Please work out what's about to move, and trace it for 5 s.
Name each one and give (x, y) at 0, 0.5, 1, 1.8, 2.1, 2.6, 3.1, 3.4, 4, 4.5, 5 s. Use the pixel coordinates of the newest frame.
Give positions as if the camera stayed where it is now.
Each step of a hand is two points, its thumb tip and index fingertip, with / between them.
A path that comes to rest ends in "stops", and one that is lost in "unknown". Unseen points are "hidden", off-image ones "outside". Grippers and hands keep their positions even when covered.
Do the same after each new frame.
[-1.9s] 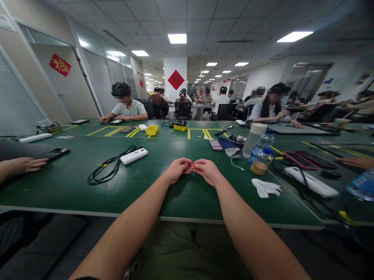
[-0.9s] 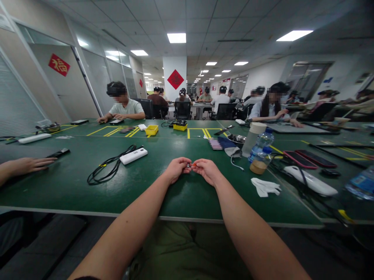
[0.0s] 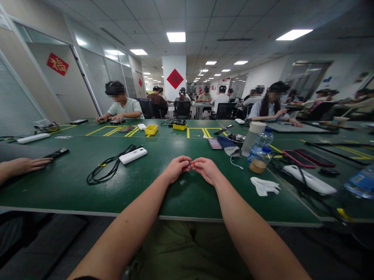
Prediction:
left hand: (190, 164)/(191, 160) (189, 163)/(192, 162) (189, 166)/(191, 159) (191, 176)/(192, 174) (190, 169)/(191, 164) (187, 168)/(189, 164) (188, 167)/(189, 162) (189, 168)/(190, 163) (188, 166)/(189, 164) (191, 169)/(193, 163) (190, 170)/(190, 163)

